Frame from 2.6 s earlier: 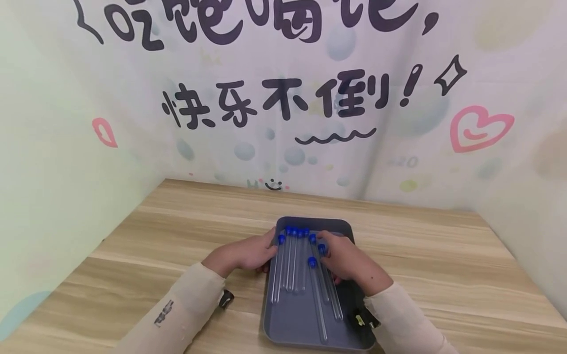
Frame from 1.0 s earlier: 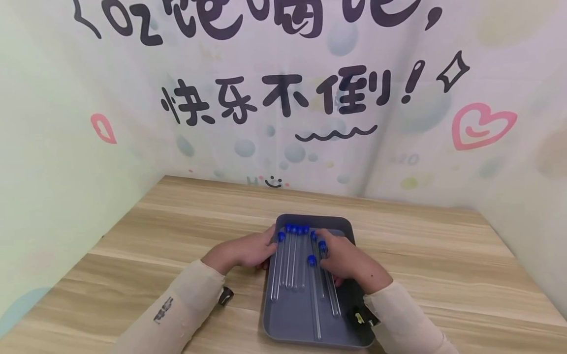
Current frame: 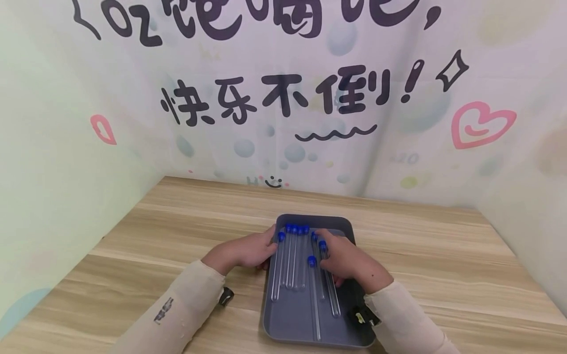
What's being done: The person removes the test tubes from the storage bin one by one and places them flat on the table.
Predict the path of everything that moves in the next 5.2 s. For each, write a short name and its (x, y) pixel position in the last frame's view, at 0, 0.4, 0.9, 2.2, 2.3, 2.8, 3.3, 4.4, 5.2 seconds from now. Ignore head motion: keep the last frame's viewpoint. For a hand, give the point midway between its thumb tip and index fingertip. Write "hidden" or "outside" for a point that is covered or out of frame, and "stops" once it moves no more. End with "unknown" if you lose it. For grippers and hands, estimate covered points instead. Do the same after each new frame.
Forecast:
clear test tube with blue cap: (330, 279) (330, 279) (327, 274) (324, 260) (325, 260) (330, 250) (348, 246) (366, 244) (364, 258)
right hand: (316, 245) (316, 244) (315, 242) (316, 232) (317, 229) (325, 220) (344, 215) (362, 216) (358, 232)

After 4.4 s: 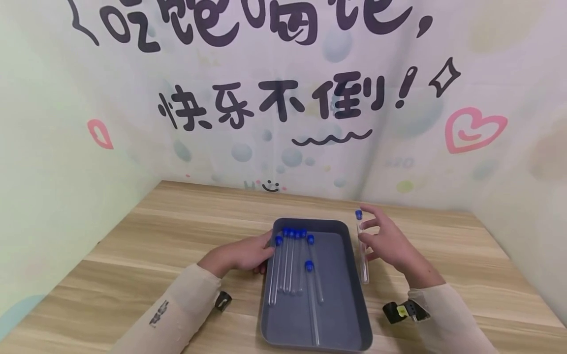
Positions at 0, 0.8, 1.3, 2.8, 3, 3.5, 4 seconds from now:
clear test tube with blue cap: (362, 247) (360, 261) (362, 266) stops
right hand: (358, 219) (355, 236) (355, 241) (352, 227) (348, 225) (335, 224) (316, 223)

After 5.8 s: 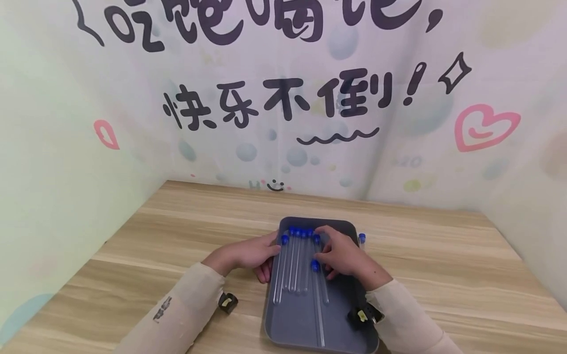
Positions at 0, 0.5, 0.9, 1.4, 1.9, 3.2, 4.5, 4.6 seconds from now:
clear test tube with blue cap: (322, 270) (322, 271) (323, 270) (323, 271) (325, 271) (327, 262) (338, 251) (339, 250)
right hand: (313, 243) (315, 244) (316, 244) (315, 245) (315, 244) (317, 233) (330, 219) (331, 219)

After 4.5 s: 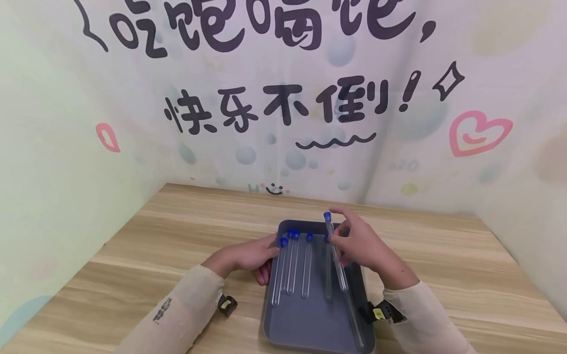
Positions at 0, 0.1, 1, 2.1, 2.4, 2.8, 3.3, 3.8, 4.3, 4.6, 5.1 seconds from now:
clear test tube with blue cap: (336, 253) (337, 252) (363, 251) (373, 264) (374, 269) (373, 271) stops
right hand: (329, 221) (330, 221) (356, 221) (366, 238) (366, 241) (367, 244) (365, 245) (364, 245) (365, 245) (365, 240) (359, 234)

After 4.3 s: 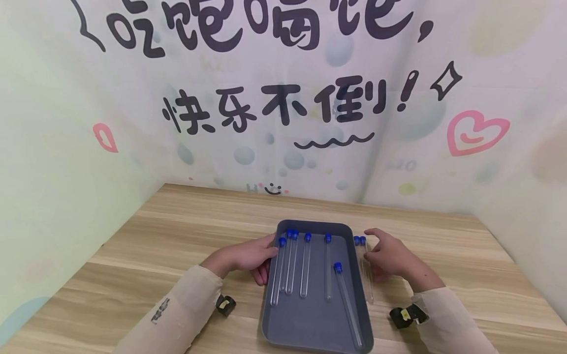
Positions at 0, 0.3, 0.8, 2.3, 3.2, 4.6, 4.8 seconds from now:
right hand: (364, 244) (363, 240) (358, 233) (312, 227) (306, 237) (297, 242) (297, 243)

